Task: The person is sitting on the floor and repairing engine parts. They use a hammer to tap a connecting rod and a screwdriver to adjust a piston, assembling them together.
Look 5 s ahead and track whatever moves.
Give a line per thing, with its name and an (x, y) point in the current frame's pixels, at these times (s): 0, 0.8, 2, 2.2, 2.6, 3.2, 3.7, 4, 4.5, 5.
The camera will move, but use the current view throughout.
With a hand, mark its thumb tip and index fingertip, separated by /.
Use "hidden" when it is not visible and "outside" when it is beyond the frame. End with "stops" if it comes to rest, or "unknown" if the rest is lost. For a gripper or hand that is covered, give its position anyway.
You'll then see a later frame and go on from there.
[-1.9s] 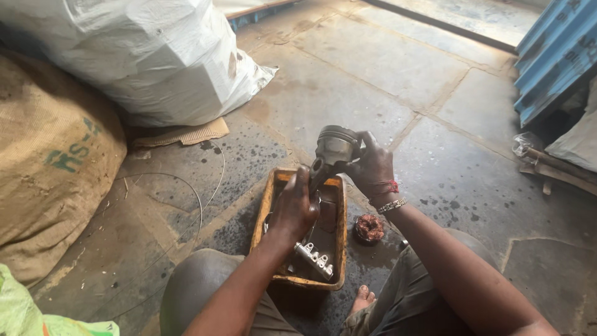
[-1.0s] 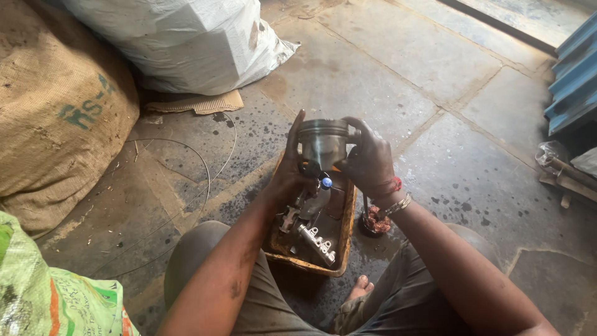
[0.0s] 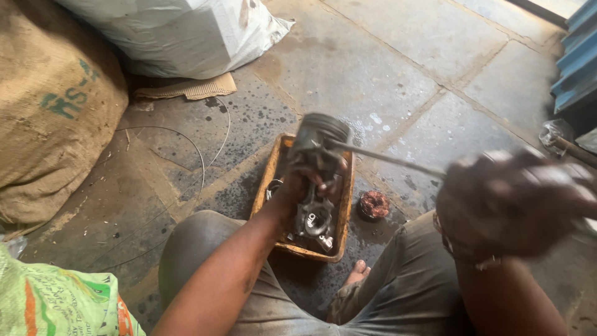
grey metal piston with dark crown: (322, 140) (309, 133) (348, 144) (339, 149) (354, 143) (361, 156) (355, 155) (358, 153) (364, 160) (373, 174)
steel connecting rod: (315, 205) (315, 188) (350, 195) (352, 195) (355, 195) hidden hidden hidden hidden hidden
long screwdriver with yellow handle: (438, 175) (373, 143) (387, 142) (378, 140) (385, 145) (398, 161) (391, 156) (395, 151) (402, 156) (412, 164)
left hand: (319, 177)/(334, 162) (324, 151)/(284, 121) (362, 194)/(350, 150) (352, 195)/(346, 163) (369, 182)/(357, 144) (363, 186)/(356, 137) (371, 185)/(352, 136) (370, 187)/(355, 134) (377, 193)/(357, 132) (375, 203)/(361, 139)
right hand: (500, 148)/(475, 169) (405, 140)/(393, 139) (339, 196)/(347, 184) (330, 200)/(334, 185) (341, 196)/(359, 177) (333, 198)/(336, 182) (326, 201)/(332, 181) (325, 193)/(324, 176) (329, 198)/(331, 175) (337, 206)/(335, 181)

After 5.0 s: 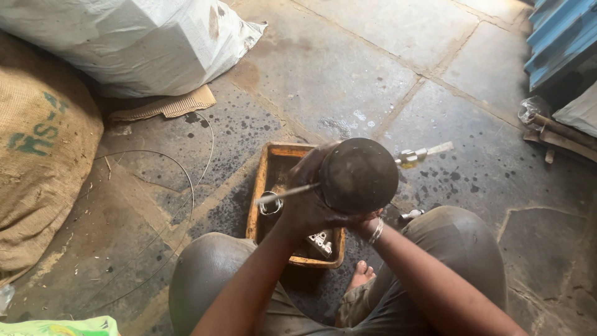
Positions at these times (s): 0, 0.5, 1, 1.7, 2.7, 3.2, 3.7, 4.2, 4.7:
grey metal piston with dark crown: (359, 177) (355, 166) (339, 164) (307, 148) (307, 131) (316, 134) (323, 133) (299, 124) (311, 127)
steel connecting rod: hidden hidden hidden (312, 202) (313, 189) (321, 188) (329, 187) (312, 174) (308, 143)
long screwdriver with yellow handle: (397, 162) (400, 163) (387, 164) (355, 157) (367, 140) (358, 143) (352, 142) (330, 129) (343, 138)
left hand: (365, 212)/(342, 147) (360, 210)/(330, 144) (339, 206)/(321, 148) (323, 185)/(314, 168) (324, 171)/(307, 124) (331, 170)/(311, 127) (338, 168)/(321, 125) (310, 150)/(313, 122) (323, 163)/(308, 121)
right hand: (327, 211)/(322, 185) (343, 181)/(321, 180) (327, 220)/(321, 197) (384, 155)/(373, 153) (425, 132)/(407, 130) (413, 133)/(392, 133) (406, 132)/(396, 136) (321, 183)/(327, 153) (382, 126)/(399, 103)

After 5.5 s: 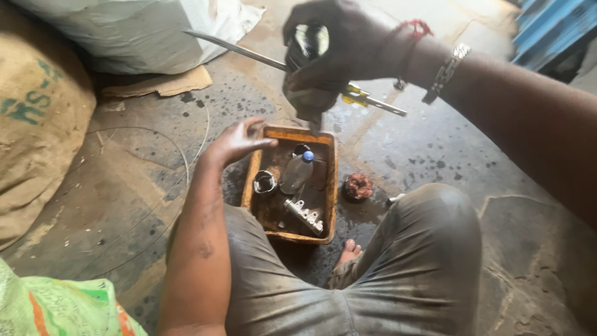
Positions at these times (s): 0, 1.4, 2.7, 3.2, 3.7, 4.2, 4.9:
grey metal piston with dark crown: (312, 93) (346, 59) (346, 117) (304, 131) (279, 106) (196, 77) (248, 96)
steel connecting rod: (309, 47) (345, 16) (345, 91) (298, 108) (282, 151) (235, 129) (276, 144)
long screwdriver with yellow handle: (331, 86) (319, 42) (316, 111) (277, 128) (307, 117) (415, 81) (338, 136)
left hand: (280, 145)/(263, 117) (290, 166)/(279, 142) (291, 164)/(293, 130) (321, 148)/(317, 104) (288, 124)/(289, 104) (188, 94)/(212, 81) (240, 98)/(259, 91)
right hand: (293, 85)/(290, 46) (341, 60)/(343, 34) (344, 125)/(323, 93) (295, 134)/(275, 95) (314, 125)/(334, 120) (429, 98)/(446, 95) (353, 143)/(364, 156)

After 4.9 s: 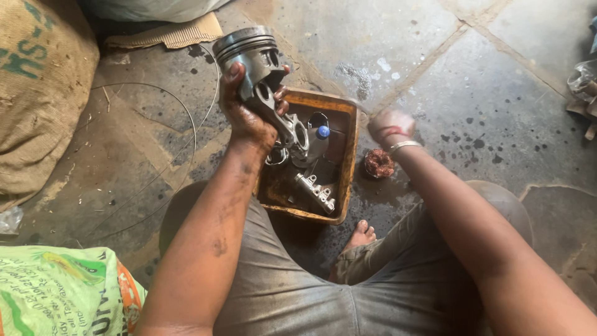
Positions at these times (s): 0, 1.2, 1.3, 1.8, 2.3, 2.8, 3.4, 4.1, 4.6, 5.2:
grey metal piston with dark crown: (250, 61) (218, 55) (218, 50) (242, 41) (292, 52) (311, 58) (310, 46) (318, 90) (303, 90) (267, 73)
steel connecting rod: (282, 123) (302, 116) (305, 116) (310, 109) (315, 103) (314, 115) (326, 109) (319, 116) (320, 100) (321, 83)
left hand: (238, 66)/(265, 54) (179, 66)/(236, 39) (182, 65)/(245, 37) (215, 61)/(270, 35) (260, 65)/(310, 57) (264, 68)/(312, 70) (275, 63)/(324, 72) (281, 83)/(298, 64) (301, 101)/(260, 78) (233, 55)/(250, 34)
right hand: (375, 116)/(386, 131) (322, 160)/(310, 120) (317, 153)/(315, 111) (316, 149)/(326, 116) (322, 144)/(325, 111) (309, 146)/(320, 113) (326, 136)/(335, 110) (324, 152)/(341, 132) (327, 142)/(340, 104) (323, 135)/(343, 93)

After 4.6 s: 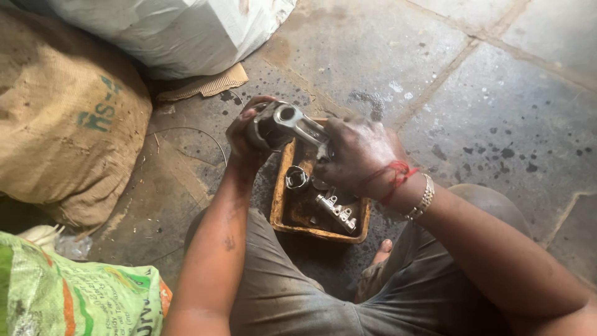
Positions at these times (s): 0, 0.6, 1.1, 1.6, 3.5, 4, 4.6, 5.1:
grey metal piston with dark crown: (269, 128) (257, 115) (250, 112) (241, 115) (351, 177) (332, 175) stops
grey metal piston: (297, 177) (297, 177) (297, 177) (297, 177) (297, 177) (297, 177) (261, 109) (241, 64)
steel connecting rod: (308, 131) (304, 117) (318, 127) (293, 159) hidden hidden (340, 80) (307, 113)
left hand: (299, 132)/(256, 119) (239, 103)/(255, 83) (217, 98)/(260, 85) (281, 125)/(221, 108) (352, 203)/(361, 190) (300, 192)/(292, 163) (263, 107)/(252, 106) (208, 57)/(245, 50)
right hand: (316, 166)/(327, 132) (310, 160)/(326, 123) (302, 173)/(320, 130) (313, 191)/(286, 168) unknown

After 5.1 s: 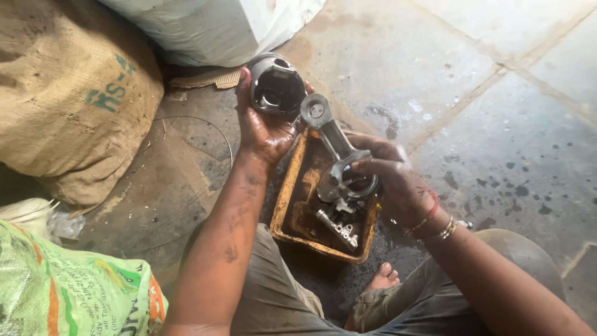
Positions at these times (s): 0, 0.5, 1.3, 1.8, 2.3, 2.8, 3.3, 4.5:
grey metal piston: (276, 86) (289, 90) (306, 101) (311, 99) (302, 112) (303, 112) (290, 94) (289, 98)
steel connecting rod: (339, 147) (338, 140) (328, 138) (327, 139) (323, 148) (319, 140) (301, 137) (282, 148)
long screwdriver with yellow handle: (385, 194) (385, 194) (385, 194) (385, 194) (385, 194) (385, 194) (378, 167) (383, 122)
left hand: (243, 74)/(281, 69) (263, 77)/(291, 76) (279, 93)/(317, 88) (290, 90)/(317, 87) (279, 103)/(310, 96) (273, 105)/(302, 103) (256, 86)/(292, 79) (267, 85)/(304, 90)
right hand: (358, 165)/(341, 140) (360, 151)/(344, 139) (337, 147)/(325, 149) (340, 144)/(332, 155) (332, 145)/(326, 166) (368, 172)/(376, 169) (386, 164)/(390, 175) (404, 126)/(427, 133)

